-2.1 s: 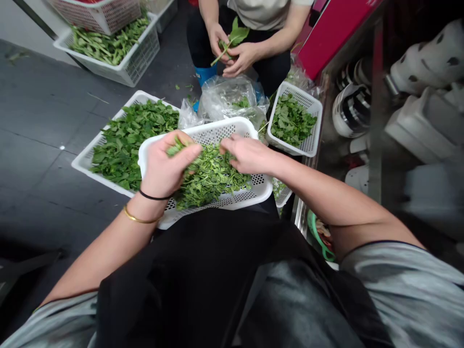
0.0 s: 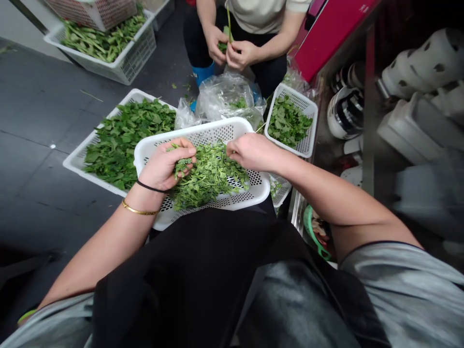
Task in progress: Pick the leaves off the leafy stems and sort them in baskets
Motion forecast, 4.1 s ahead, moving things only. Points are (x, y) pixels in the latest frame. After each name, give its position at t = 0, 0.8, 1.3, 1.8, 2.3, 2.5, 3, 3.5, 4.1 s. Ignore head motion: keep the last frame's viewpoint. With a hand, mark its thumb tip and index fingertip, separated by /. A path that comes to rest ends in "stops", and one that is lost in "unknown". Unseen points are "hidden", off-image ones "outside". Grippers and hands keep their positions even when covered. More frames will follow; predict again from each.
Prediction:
handful of small green leaves: (181, 161) (181, 158) (173, 148) (178, 151) (181, 151) (195, 145) (301, 152) (319, 177) hidden
left hand: (199, 151)/(190, 151) (202, 148)/(196, 152) (197, 147)/(187, 147) (200, 152)/(194, 149) (208, 154)/(193, 151) (222, 153)/(211, 144) (334, 155)/(320, 148) (305, 136)/(291, 135) (189, 171)/(193, 170)
right hand: (233, 156)/(229, 159) (214, 160)/(214, 160) (204, 159)/(209, 160) (204, 152)/(205, 155) (212, 153)/(206, 150) (223, 144)/(216, 123) (371, 122)/(350, 119) (343, 135)/(331, 133) (236, 172)/(236, 174)

